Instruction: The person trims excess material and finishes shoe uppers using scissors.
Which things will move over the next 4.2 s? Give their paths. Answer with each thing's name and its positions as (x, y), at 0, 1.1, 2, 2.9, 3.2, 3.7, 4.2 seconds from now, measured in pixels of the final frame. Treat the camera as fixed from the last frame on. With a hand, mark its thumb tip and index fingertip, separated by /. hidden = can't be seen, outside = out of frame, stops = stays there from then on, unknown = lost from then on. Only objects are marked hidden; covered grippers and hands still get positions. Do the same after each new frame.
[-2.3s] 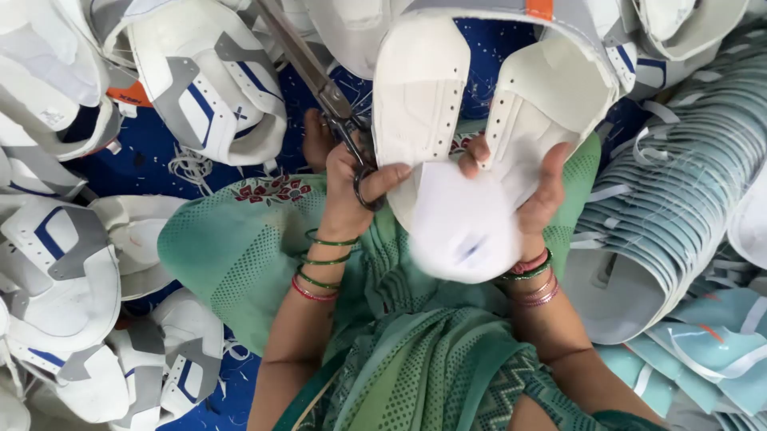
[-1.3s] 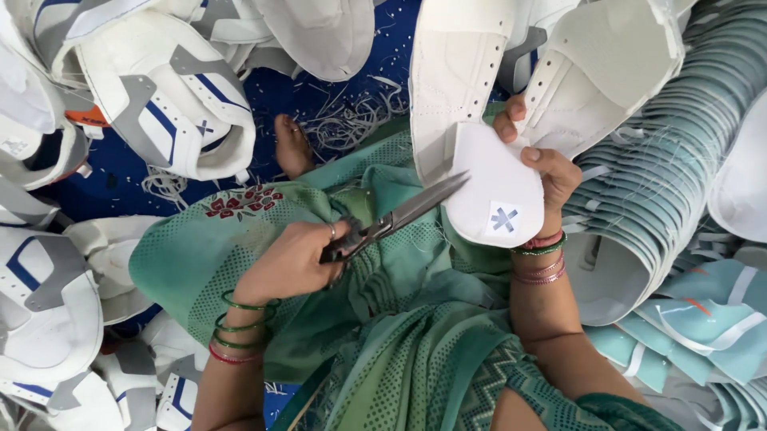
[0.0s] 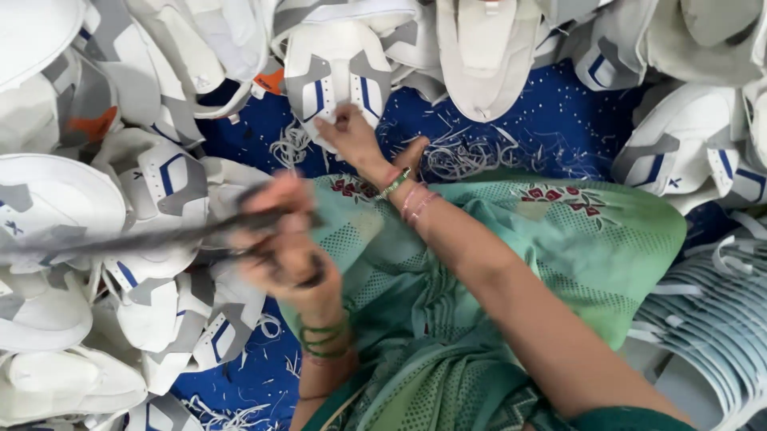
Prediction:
large metal scissors: (198, 231) (420, 176) (424, 127) (499, 217) (495, 206) (511, 234) (517, 231)
white shoe upper with grey and blue trim: (336, 74) (542, 88) (553, 84) (653, 257) (642, 238) (644, 237) (656, 239)
left hand: (285, 240)/(277, 207) (439, 220)/(441, 199) (416, 163)/(415, 168) (456, 208)/(471, 194) (457, 207)/(471, 190) (463, 222)/(485, 203) (466, 222)/(484, 207)
right hand: (315, 128)/(332, 115) (541, 133)/(546, 108) (550, 154)/(542, 137) (698, 307)/(702, 297) (617, 284)/(630, 256) (639, 280)/(653, 279) (656, 336)/(653, 331)

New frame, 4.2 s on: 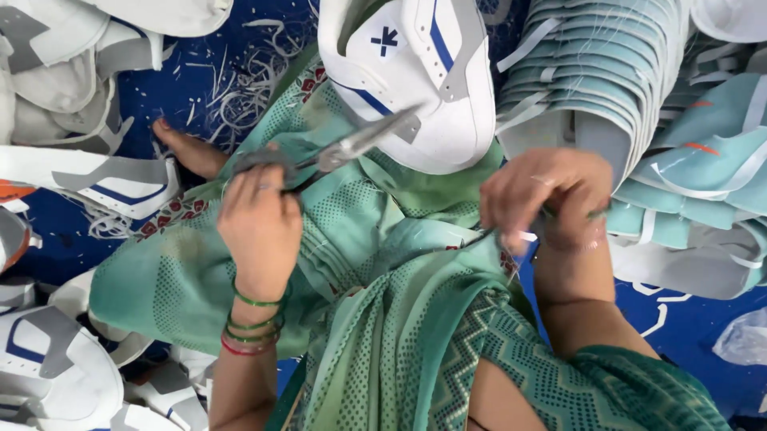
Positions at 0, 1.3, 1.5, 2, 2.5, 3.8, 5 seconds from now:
large metal scissors: (333, 156) (276, 162) (287, 174) (315, 70) (300, 140) (324, 140) (236, 128)
white shoe upper with grey and blue trim: (407, 72) (396, 69) (371, 71) (413, 56) (408, 56) (402, 55) (359, 93)
left hand: (283, 196)/(279, 170) (287, 208)/(266, 182) (329, 198)/(287, 177) (355, 125)/(337, 120) (271, 180)/(253, 152) (280, 173)/(275, 154) (321, 163)/(300, 161)
right hand: (486, 168)/(480, 165) (361, 109)/(367, 50) (389, 105)/(422, 24) (554, 32)/(570, 8) (392, 79)/(390, 72) (408, 59)/(407, 62) (474, 61)/(383, 53)

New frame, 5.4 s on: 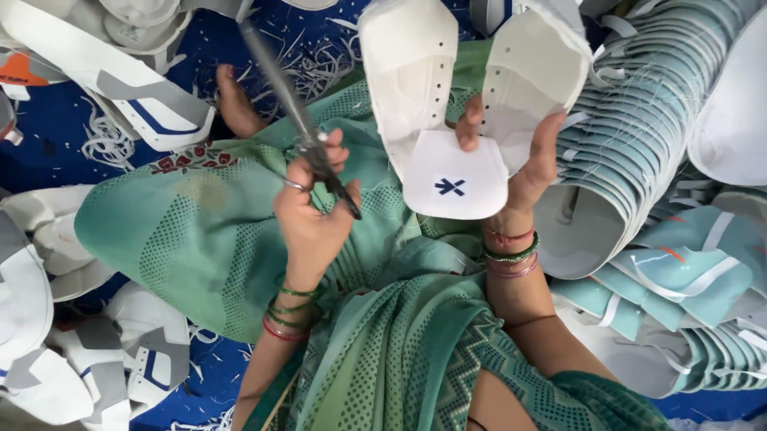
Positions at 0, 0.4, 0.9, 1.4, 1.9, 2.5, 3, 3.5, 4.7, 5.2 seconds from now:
large metal scissors: (307, 138) (331, 145) (314, 163) (346, 167) (339, 143) (369, 167) (380, 166) (365, 129) (208, 92) (195, 92)
white shoe upper with grey and blue trim: (467, 108) (491, 91) (522, 88) (542, 82) (560, 94) (681, 36) (657, 42) (594, 48) (360, 130) (370, 136)
left hand: (352, 179)/(333, 152) (348, 191)/(337, 163) (299, 201)/(288, 177) (297, 202)/(294, 180) (282, 184)/(278, 159) (295, 189)/(296, 172) (318, 193)/(317, 169) (283, 129)/(287, 106) (304, 144)/(287, 118) (305, 137)/(281, 113)
right hand: (568, 117)/(495, 84) (554, 100)/(531, 66) (597, 96)/(558, 63) (635, 90)/(567, 56) (646, 122)/(586, 74) (559, 141)/(679, 90) (566, 152)/(661, 83) (550, 128)/(611, 62) (470, 99)/(449, 66) (457, 102)/(446, 89)

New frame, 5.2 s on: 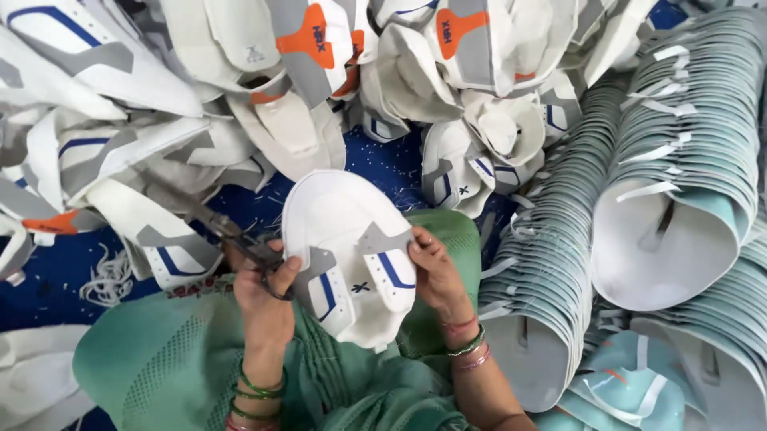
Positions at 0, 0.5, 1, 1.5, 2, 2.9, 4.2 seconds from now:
large metal scissors: (225, 227) (197, 269) (167, 312) (346, 278) (343, 276) (358, 279) (414, 322)
white shoe upper with grey and blue trim: (350, 257) outside outside hidden hidden hidden hidden
white shoe upper with grey and blue trim: (153, 230) (153, 230) (230, 206) (388, 170) (402, 185) (445, 241) (437, 236)
left hand: (299, 261)/(283, 244) outside (241, 327)/(225, 314) (356, 354)/(367, 317) (359, 332)/(366, 315) (374, 337)/(375, 313) (392, 378)/(409, 369)
right hand: (411, 242)/(403, 233) (341, 235)/(333, 230) (251, 221)/(262, 216) (414, 195)/(438, 194) (436, 207)/(449, 200) (438, 322)/(421, 329) (484, 258)/(491, 244)

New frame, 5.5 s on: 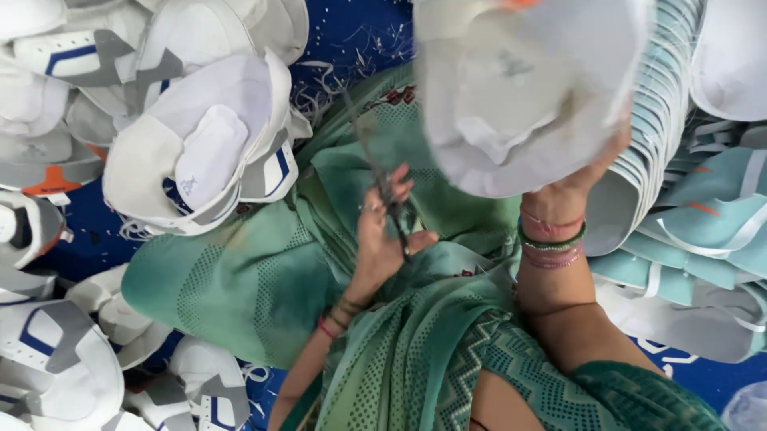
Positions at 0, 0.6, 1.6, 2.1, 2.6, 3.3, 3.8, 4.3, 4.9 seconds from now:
large metal scissors: (386, 192) (381, 122) (356, 157) (381, 162) (380, 159) (343, 58) (247, 118) (328, 204) (328, 192)
white shoe upper with grey and blue trim: (527, 90) (474, 89) (474, 88) (471, 89) (471, 87) (475, 86) (415, 103) (472, 48) (453, 52)
left hand: (398, 205)/(399, 186) (412, 163)/(394, 152) (319, 188)/(315, 153) (339, 186)/(337, 161) (333, 182)/(335, 165) (412, 97)/(390, 91) (353, 138)/(330, 138) (302, 226)/(280, 205) (278, 236)/(268, 219)
right hand: (559, 111)/(539, 76) (442, 135)/(439, 100) (466, 111)/(463, 104) (455, 114)/(460, 108) (458, 111)/(462, 109) (473, 218)/(475, 216) (508, 95)/(440, 77) (525, 119)/(528, 31) (527, 111)/(524, 24)

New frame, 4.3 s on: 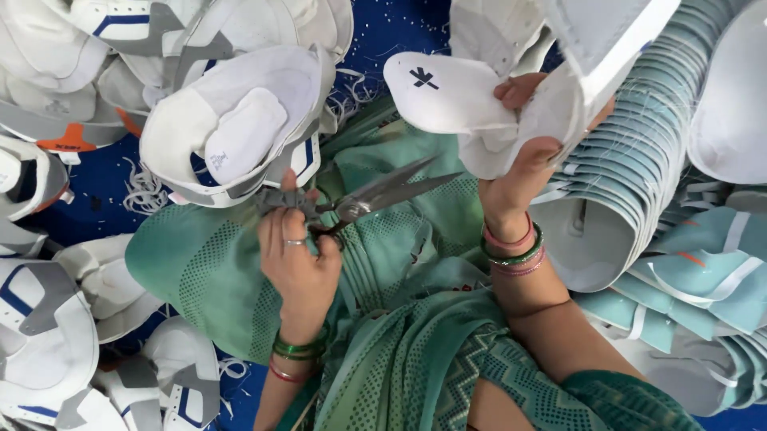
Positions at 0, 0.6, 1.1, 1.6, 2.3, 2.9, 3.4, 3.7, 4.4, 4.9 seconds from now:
large metal scissors: (350, 208) (351, 197) (296, 185) (356, 194) (386, 191) (217, 178) outside (276, 255) (341, 189) (380, 219)
white shoe upper with grey and blue trim: (533, 78) (513, 80) (425, 53) (535, 65) (499, 69) (352, 171) outside outside hidden hidden
white shoe upper with grey and blue trim: (234, 126) (234, 126) (234, 126) (234, 126) (234, 126) (234, 126) (236, 151) (359, 53) (425, 19) (412, 16)
left hand: (321, 226)/(306, 201) (296, 232)/(291, 214) (356, 220)/(336, 199) (348, 240)/(329, 201) (371, 242)/(361, 214) (315, 251)/(291, 251) outside/(43, 407) (341, 317)/(330, 276) (377, 247)/(376, 223) (377, 315)/(419, 276)
right hand: (554, 149)/(559, 79) (553, 144)/(554, 73) (453, 142)/(495, 61) (480, 125)/(524, 94) (459, 133)/(498, 96) (458, 142)/(434, 127) (270, 189)/(254, 177) (384, 29)/(388, 35) (489, 39)/(507, 11) (452, 40)/(465, 18)

